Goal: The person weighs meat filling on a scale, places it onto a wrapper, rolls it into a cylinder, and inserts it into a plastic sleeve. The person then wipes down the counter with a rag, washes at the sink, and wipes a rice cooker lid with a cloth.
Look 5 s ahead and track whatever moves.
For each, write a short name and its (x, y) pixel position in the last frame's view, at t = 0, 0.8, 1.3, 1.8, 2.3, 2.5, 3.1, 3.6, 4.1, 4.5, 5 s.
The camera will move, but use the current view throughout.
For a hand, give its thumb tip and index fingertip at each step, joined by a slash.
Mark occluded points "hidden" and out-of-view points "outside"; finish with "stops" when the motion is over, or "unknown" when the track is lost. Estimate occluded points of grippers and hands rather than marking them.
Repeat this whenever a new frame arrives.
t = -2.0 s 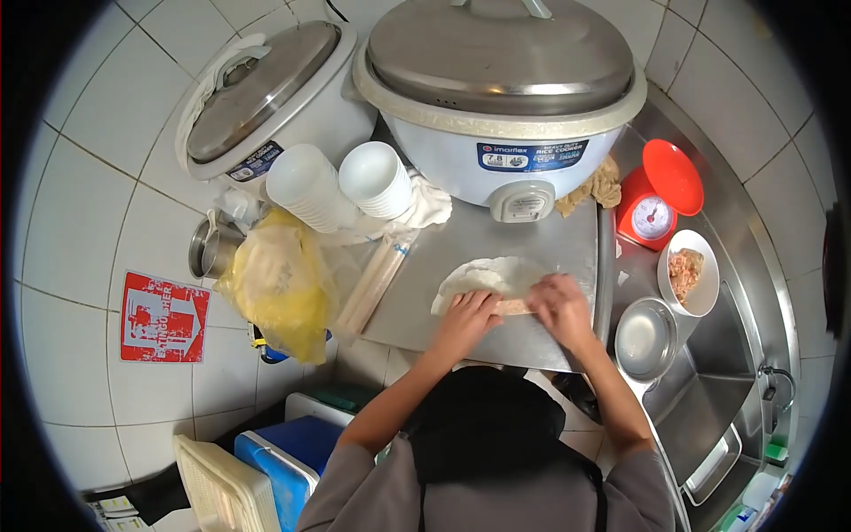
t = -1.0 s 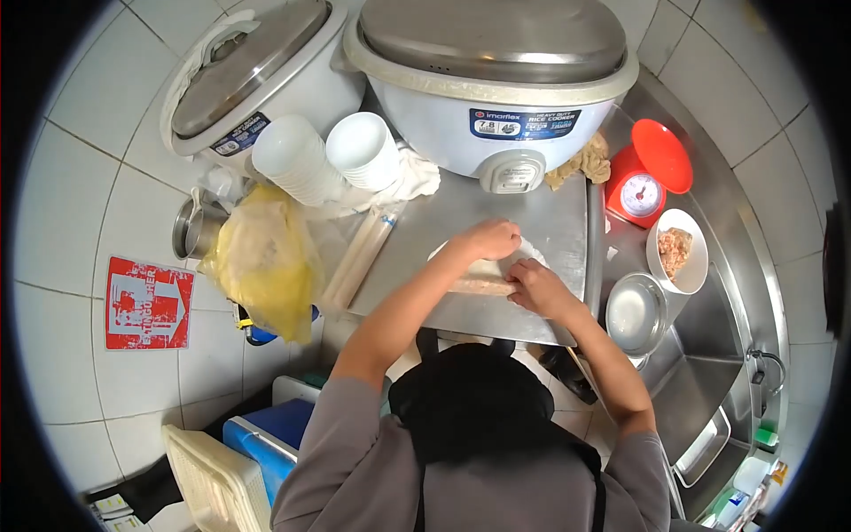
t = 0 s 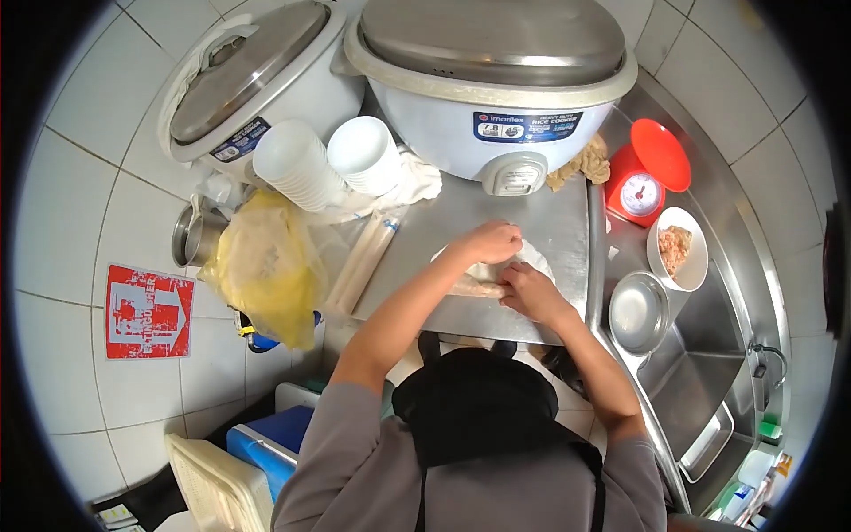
left hand: (520, 242)/(516, 244) (516, 242)/(516, 243) (519, 240)/(516, 243) (520, 242)/(515, 245) (519, 242)/(516, 243) (520, 242)/(516, 244) (517, 244)/(517, 243) (518, 243)/(515, 243) (516, 244)/(517, 242) (494, 225)/(503, 216) (451, 308)/(448, 288)
right hand: (503, 305)/(502, 283) (464, 303)/(452, 281) (487, 305)/(483, 286) (538, 305)/(540, 289) (520, 306)/(521, 292) (510, 307)/(509, 291) (489, 306)/(489, 293) (479, 305)/(479, 294) (463, 302)/(461, 290) stops

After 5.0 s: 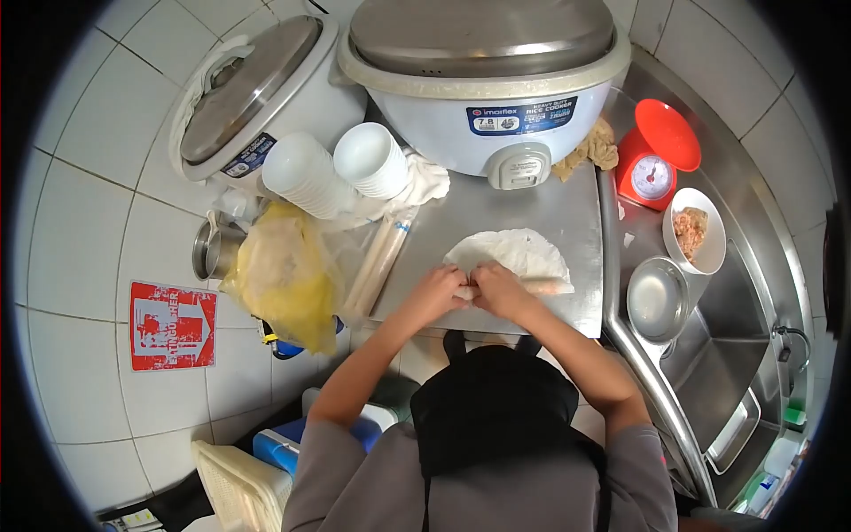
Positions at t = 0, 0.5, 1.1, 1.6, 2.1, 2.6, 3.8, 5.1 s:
meat-filled spring roll wrapper: (507, 279) (509, 281) (507, 286) (506, 286) (505, 284) (504, 279) (502, 262) (501, 277)
left hand: (465, 304)/(461, 285) (459, 307)/(462, 289) (461, 304)/(461, 285) (461, 307)/(462, 285) (496, 305)/(502, 283) (498, 298)/(506, 273) (500, 280)/(506, 256) (499, 290)/(508, 278)
right hand: (479, 301)/(473, 286) (495, 298)/(493, 287) (548, 300)/(550, 286) (518, 304)/(513, 289) (518, 296)/(511, 284) (522, 295)/(509, 277) (524, 279)/(514, 265) (659, 316)/(663, 317)

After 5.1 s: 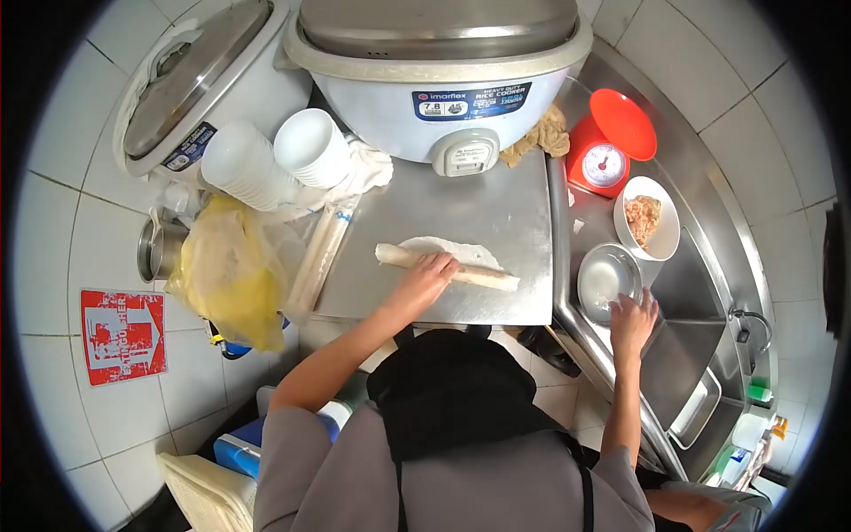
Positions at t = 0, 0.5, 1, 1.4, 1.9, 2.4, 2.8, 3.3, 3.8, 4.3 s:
right hand: (612, 302)/(616, 303) (500, 266)/(485, 238) (447, 248)/(425, 233) (415, 254)/(395, 249) (430, 252)/(409, 241) (588, 306)/(599, 284) (566, 273)/(561, 264) (452, 262)/(428, 244) (467, 285)/(466, 267) (471, 278)/(466, 256)

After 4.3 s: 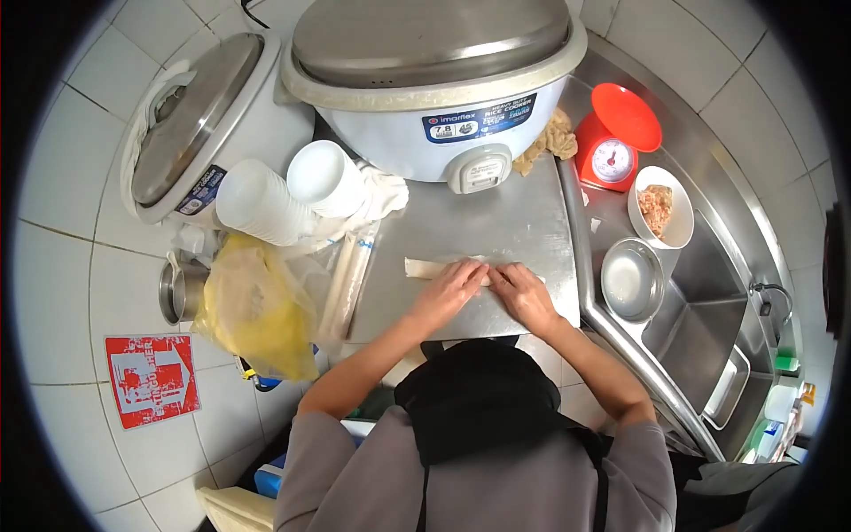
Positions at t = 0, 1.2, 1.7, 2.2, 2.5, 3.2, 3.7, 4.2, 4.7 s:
meat-filled spring roll wrapper: (476, 274) (477, 256) (477, 255) (477, 281) (479, 276) (479, 275) (483, 275) (486, 275) (490, 283)
left hand: (474, 292)/(485, 269) (472, 271)/(480, 246) (468, 268)/(476, 244) (444, 296)/(450, 268) (439, 289)/(439, 263) (439, 290)/(438, 264) (410, 290)/(403, 261) (519, 286)/(522, 254) (511, 303)/(518, 272)
right hand: (498, 291)/(491, 270) (495, 267)/(489, 248) (493, 267)/(489, 245) (503, 285)/(504, 262) (443, 315)/(440, 276) (524, 294)/(536, 260) (446, 299)/(455, 264) (606, 311)/(621, 295) (529, 299)/(537, 276)

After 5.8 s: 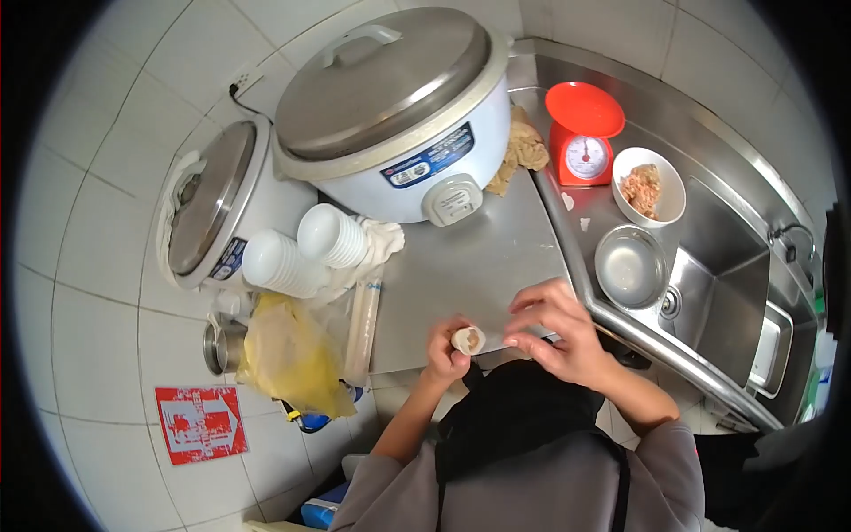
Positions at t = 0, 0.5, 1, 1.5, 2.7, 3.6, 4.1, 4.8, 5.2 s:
meat-filled spring roll wrapper: (464, 340) (439, 343) (458, 340) (473, 325) (462, 344) (464, 371) (462, 382) (455, 371) (440, 371)
left hand: (463, 363)/(465, 323) (474, 379)/(459, 336) (468, 363)/(465, 328) (466, 340)/(480, 316) (466, 365)/(475, 329) (452, 358)/(496, 364) (457, 366)/(495, 376) (451, 372)/(500, 340) (394, 330)/(456, 367)
right hand: (510, 350)/(510, 331) (469, 352)/(464, 344) (481, 330)/(476, 324) (616, 305)/(628, 305) (477, 343)/(472, 332) (478, 357)/(467, 352) (492, 369)/(470, 366) (474, 356)/(468, 349) (442, 337)/(430, 330)

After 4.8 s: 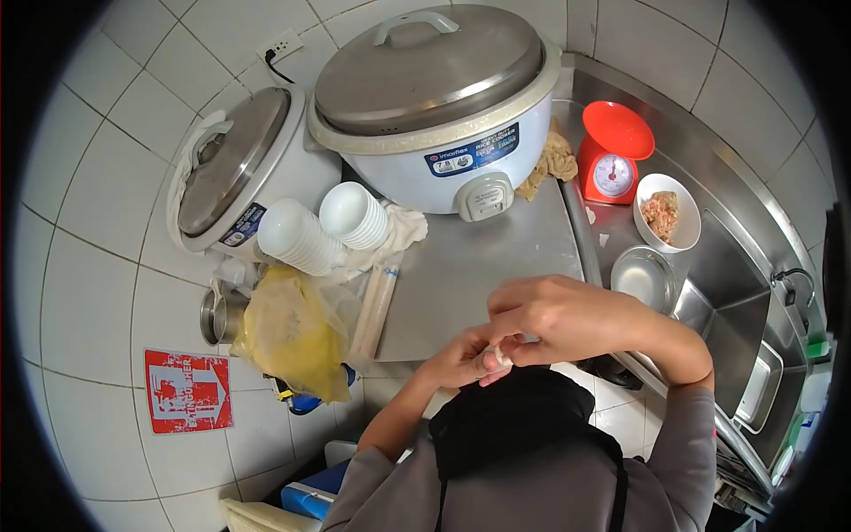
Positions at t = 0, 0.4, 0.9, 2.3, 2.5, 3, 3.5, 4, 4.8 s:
meat-filled spring roll wrapper: (488, 364) (475, 363) (461, 353) (466, 311) (491, 303) (530, 308) (542, 325) (542, 306) (516, 318)
left hand: (486, 364)/(529, 339) (429, 316)/(487, 361) (404, 324)/(468, 333) (375, 296)/(410, 280) (493, 329)/(484, 293) (557, 322)/(548, 304) (561, 350)/(549, 317) (531, 319)/(542, 308) (518, 333)/(516, 308)
right hand: (514, 350)/(507, 343) (485, 328)/(471, 320) (490, 285)/(478, 280) (491, 329)/(500, 315) (515, 310)/(515, 298) (567, 325)/(568, 296) (591, 329)/(594, 326) (636, 322)/(645, 323) (531, 324)/(528, 305)

